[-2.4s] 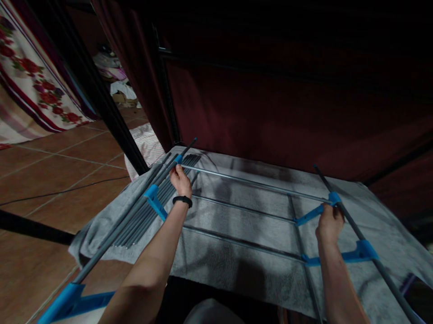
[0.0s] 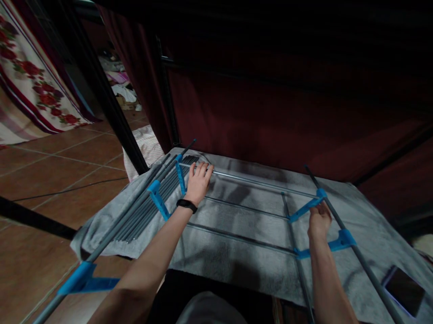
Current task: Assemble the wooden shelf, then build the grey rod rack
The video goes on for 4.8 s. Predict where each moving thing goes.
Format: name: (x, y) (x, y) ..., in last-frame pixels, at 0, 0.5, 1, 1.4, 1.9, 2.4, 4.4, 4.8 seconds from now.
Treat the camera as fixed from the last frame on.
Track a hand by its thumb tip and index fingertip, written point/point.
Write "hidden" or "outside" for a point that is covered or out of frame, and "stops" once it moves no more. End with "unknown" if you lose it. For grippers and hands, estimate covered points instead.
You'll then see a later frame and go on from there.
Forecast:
left hand: (208, 178)/(215, 166) (218, 176)/(217, 173) (218, 176)/(216, 175) (219, 176)/(215, 175) (219, 177)/(217, 173) (222, 177)/(223, 166) unknown

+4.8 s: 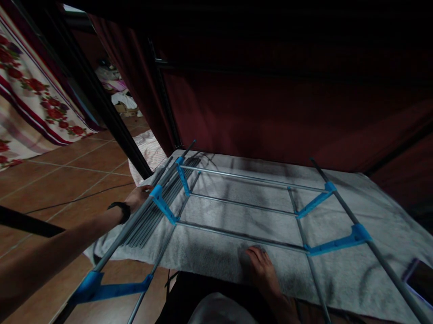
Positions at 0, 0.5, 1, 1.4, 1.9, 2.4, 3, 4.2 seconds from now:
grey metal rod: hidden (178, 138) (232, 149) (246, 158) (245, 204) (243, 209) (236, 210) (232, 198)
right hand: (256, 262)/(245, 253) (255, 261)/(245, 253) (255, 259)/(247, 251) (255, 259)/(247, 251) (256, 259)/(247, 251) (257, 258)/(248, 252) (289, 231)/(289, 227) (291, 198)/(291, 196)

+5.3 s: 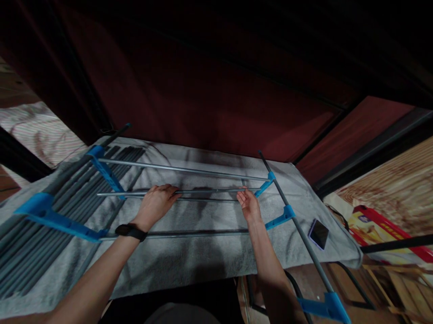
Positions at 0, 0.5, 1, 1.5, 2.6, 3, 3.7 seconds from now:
grey rod rack with blue connectors: (193, 233) (195, 234) (191, 236) (192, 236) (185, 239) stops
grey metal rod: (189, 191) (191, 190) (194, 191) (194, 190) (195, 187) (195, 188) (199, 186)
left hand: (180, 194)/(178, 193) (180, 193)/(179, 193) (180, 193)/(180, 191) (176, 192)/(180, 193) (178, 191)/(181, 191) (176, 193)/(183, 188) (88, 167)/(114, 173)
right hand: (246, 190)/(246, 189) (254, 198)/(257, 196) (259, 197)/(263, 191) (258, 197)/(262, 191) (213, 198)/(207, 187) (207, 194)/(204, 187) (208, 192)/(205, 186)

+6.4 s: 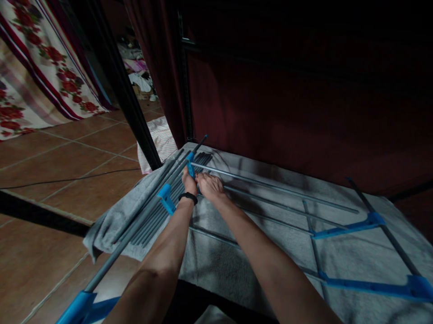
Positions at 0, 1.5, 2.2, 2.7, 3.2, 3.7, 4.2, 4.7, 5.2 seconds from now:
grey rod rack with blue connectors: (240, 246) (245, 249) (248, 246) (258, 248) (261, 250) (259, 249) (258, 249) (259, 249) (254, 248)
left hand: (185, 164)/(193, 174) (191, 167)/(197, 177) (262, 207)/(269, 199) (293, 200)/(297, 199) (298, 199)/(299, 198) stops
right hand: (198, 178)/(199, 179) (202, 180)/(201, 176) (323, 238)/(326, 229) (352, 224)/(360, 216) (363, 221)/(358, 215) (362, 220)/(354, 216) (359, 218)/(354, 216) (359, 217)/(351, 217) (354, 219)/(349, 222)

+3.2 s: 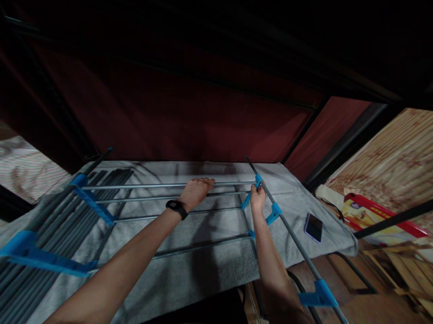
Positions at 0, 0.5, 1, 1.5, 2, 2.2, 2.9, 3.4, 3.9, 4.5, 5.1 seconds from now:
grey rod rack with blue connectors: (191, 247) (190, 247) (188, 248) (189, 247) (187, 249) (185, 250) (187, 248) (186, 248) (184, 249) (180, 253) (180, 253)
left hand: (211, 187)/(214, 186) (210, 188)/(213, 186) (209, 187)/(211, 186) (210, 187)/(210, 185) (210, 188)/(211, 186) (209, 189)/(209, 186) (209, 187)/(204, 187) (209, 187)/(204, 186) (211, 188)/(204, 186) (201, 190)/(193, 188) (202, 190)/(193, 188)

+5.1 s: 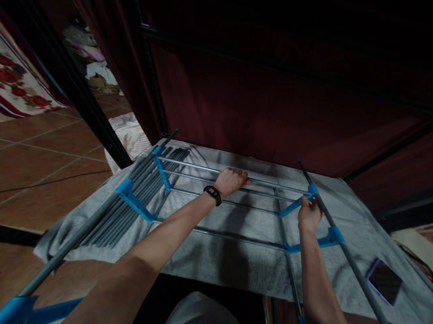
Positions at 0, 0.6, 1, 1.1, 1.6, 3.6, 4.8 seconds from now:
grey rod rack with blue connectors: (219, 234) (220, 235) (220, 235) (221, 234) (219, 235) (223, 231) (224, 225)
left hand: (251, 184)/(242, 179) (235, 179)/(227, 175) (229, 178)/(220, 175) (230, 179)/(220, 175) (230, 178)/(220, 175) (173, 186)/(169, 182) (192, 187)/(191, 178)
right hand: (304, 198)/(304, 199) (304, 198)/(304, 202) (303, 198)/(305, 201) (303, 199)/(305, 201) (303, 198)/(305, 199) (285, 214)/(285, 209) (290, 207)/(299, 200)

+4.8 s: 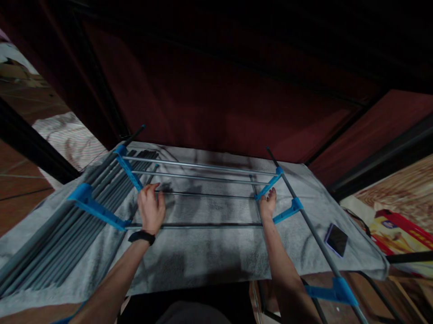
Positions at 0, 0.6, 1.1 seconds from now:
left hand: (161, 193)/(159, 183) (205, 171)/(205, 166) (204, 170)/(203, 172)

